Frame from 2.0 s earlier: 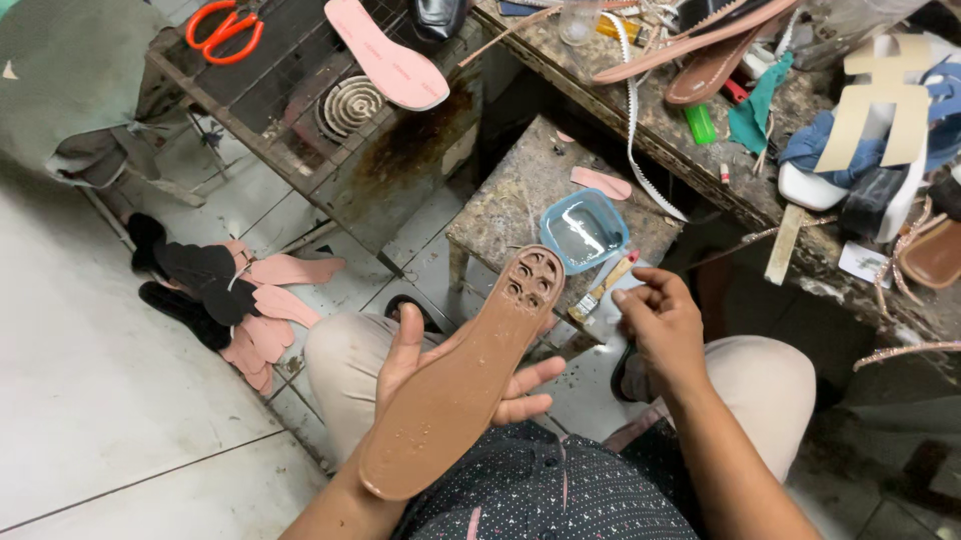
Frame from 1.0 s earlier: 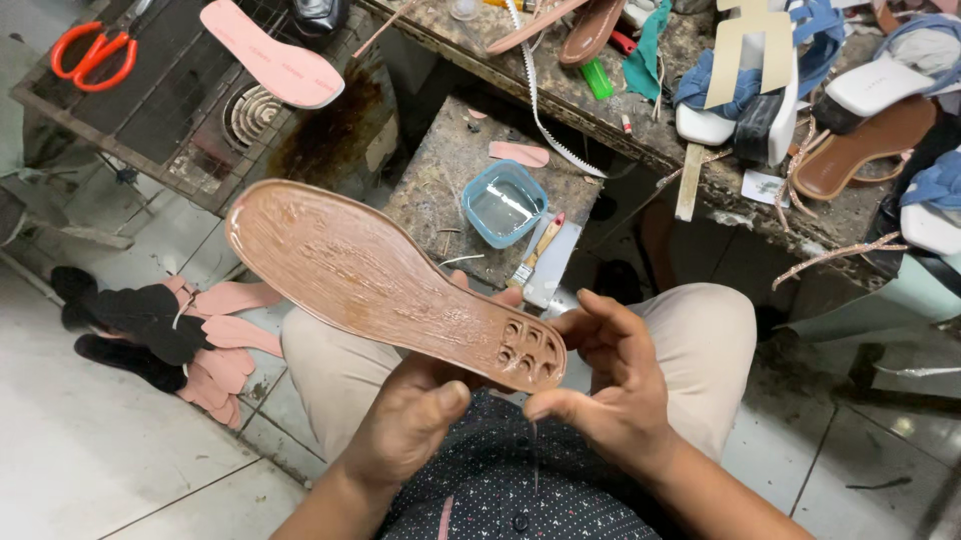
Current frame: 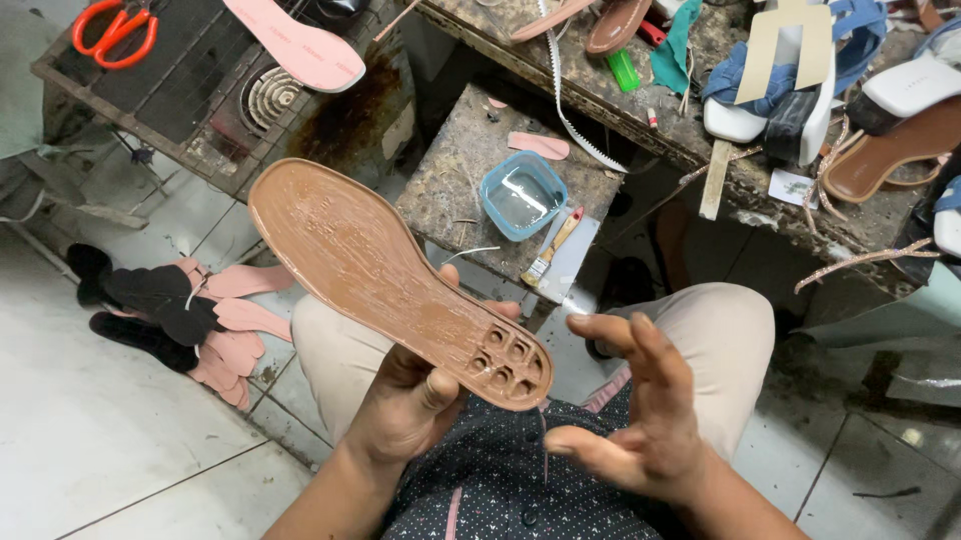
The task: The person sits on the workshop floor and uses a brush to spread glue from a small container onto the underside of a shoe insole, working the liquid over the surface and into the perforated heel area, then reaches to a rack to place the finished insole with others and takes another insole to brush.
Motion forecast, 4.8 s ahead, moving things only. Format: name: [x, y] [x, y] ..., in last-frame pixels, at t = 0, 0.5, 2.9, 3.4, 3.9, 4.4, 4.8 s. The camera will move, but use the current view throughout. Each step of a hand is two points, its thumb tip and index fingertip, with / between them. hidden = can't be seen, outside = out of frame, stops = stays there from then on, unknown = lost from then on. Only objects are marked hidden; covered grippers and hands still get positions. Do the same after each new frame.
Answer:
brown shoe sole with perforated heel: [393, 288] [504, 241] outside outside hidden hidden hidden
brown shoe sole with perforated heel: hidden hidden outside outside outside [620, 354] [373, 356]
left hand: [449, 383]/[456, 275] [525, 379]/[538, 283] unknown
right hand: [555, 455]/[648, 321] [569, 422]/[633, 302] outside outside outside [594, 381]/[590, 345] [549, 252]/[584, 220]

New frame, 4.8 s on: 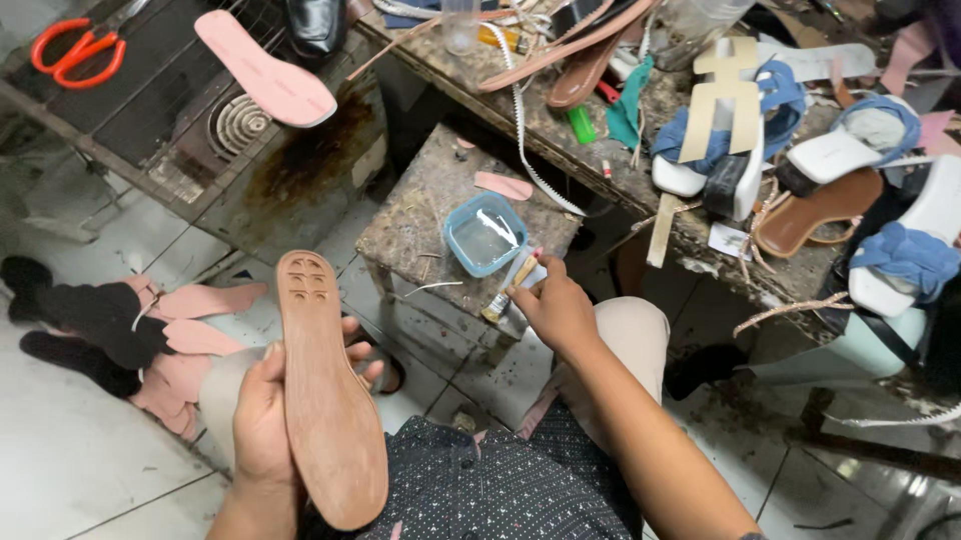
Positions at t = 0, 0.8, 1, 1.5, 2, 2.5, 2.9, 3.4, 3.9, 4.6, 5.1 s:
brown shoe sole with perforated heel: [327, 393] [326, 387] [325, 388] [346, 374] [402, 364] [383, 377] [378, 388] stops
wooden glue brush with red tip: [514, 283] [521, 223] [509, 222] [548, 248] [510, 310] [535, 320] [520, 321] [531, 319] [468, 376] [498, 350] [488, 363]
left hand: [292, 347]/[336, 311] [273, 364]/[369, 348] [274, 366]/[372, 348] [300, 349]/[394, 332] [365, 372]/[419, 297] [344, 369]/[421, 306] [338, 378]/[426, 315] [348, 378]/[429, 316] [350, 369]/[420, 312] stops
right hand: [511, 287]/[545, 257] [510, 234]/[519, 226] [497, 232]/[510, 228] [543, 242]/[547, 245] [495, 318]/[501, 286] [486, 327]/[493, 295] [476, 337]/[479, 307] [483, 332]/[490, 299] [441, 366]/[449, 334] [467, 344]/[468, 313] [464, 362]/[456, 324]

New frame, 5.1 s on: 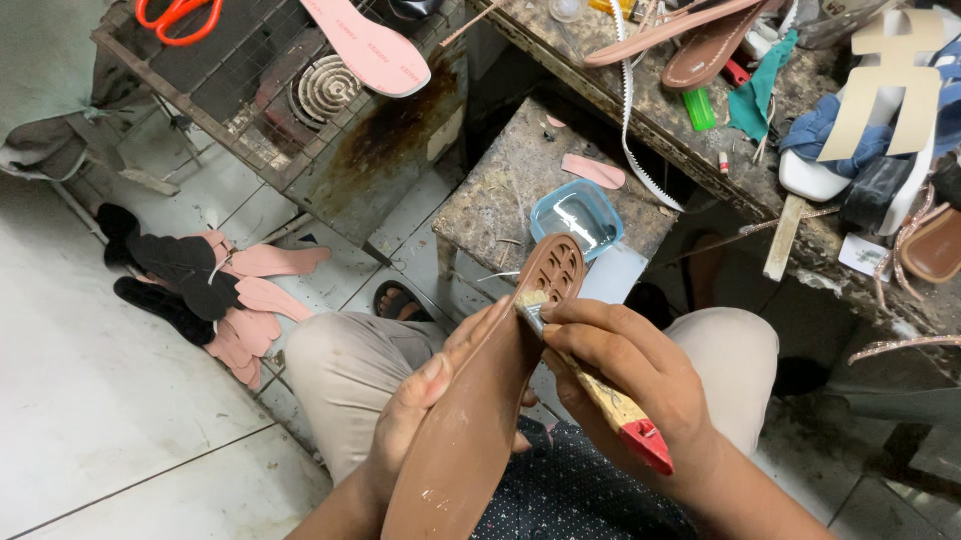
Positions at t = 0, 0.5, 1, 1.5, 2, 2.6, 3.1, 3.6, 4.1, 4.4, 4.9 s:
brown shoe sole with perforated heel: [478, 397] [479, 397] [479, 396] [481, 392] [488, 380] [441, 363] [431, 342] [502, 320] [498, 342] [506, 336] [509, 339]
wooden glue brush with red tip: [595, 382] [581, 404] [567, 423] [557, 447] [534, 489] [619, 214] [631, 223] [588, 355] [647, 284] [583, 377] [603, 383]
left hand: [436, 358]/[505, 308] [437, 354]/[509, 300] [441, 355]/[509, 299] [445, 350]/[515, 289] [443, 332]/[508, 289] [380, 324]/[460, 296] [365, 326]/[436, 287] [431, 318]/[485, 256] [428, 333]/[495, 276] [433, 336]/[495, 276] [447, 335]/[504, 276]
right hand: [555, 370]/[555, 331] [538, 377]/[542, 347] [521, 390]/[528, 363] [506, 408]/[511, 382] [492, 466]/[490, 435] [601, 226]/[612, 218] [613, 230]/[623, 225] [550, 372]/[555, 333] [618, 297]/[613, 270] [560, 387]/[554, 349] [547, 390]/[557, 354]

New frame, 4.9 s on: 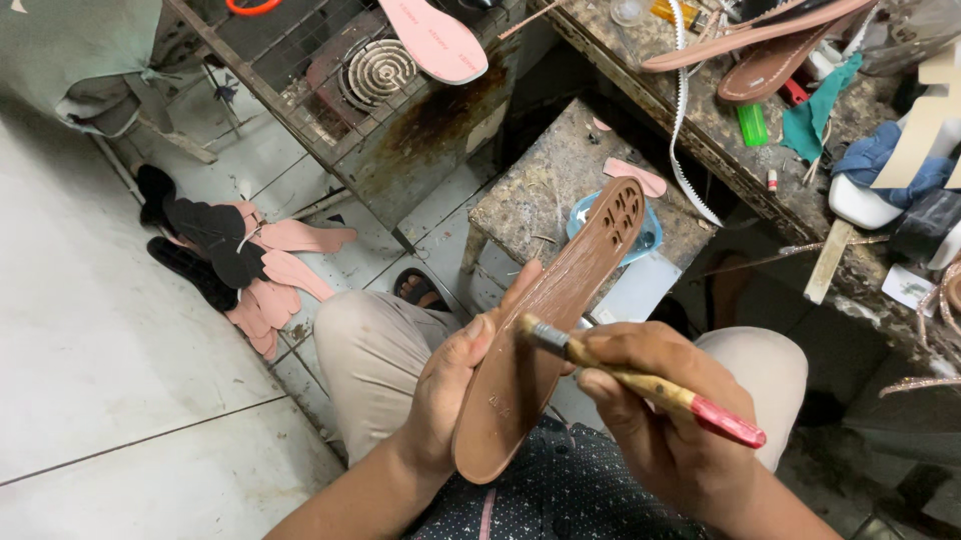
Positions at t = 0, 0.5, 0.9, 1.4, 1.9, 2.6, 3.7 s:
wooden glue brush with red tip: [638, 381] [613, 394] [597, 408] [613, 391] [591, 418] [605, 408] [580, 438]
left hand: [481, 319]/[540, 269] [482, 324]/[540, 268] [482, 321]/[539, 266] [484, 314]/[544, 271] [487, 310]/[544, 267] [489, 304]/[564, 276] [492, 301]/[549, 271]
right hand: [580, 381]/[594, 347] [557, 382]/[578, 353] [541, 399]/[562, 365] [559, 381]/[581, 354] [533, 408]/[554, 371] [558, 394]/[573, 358] [538, 427]/[545, 391]

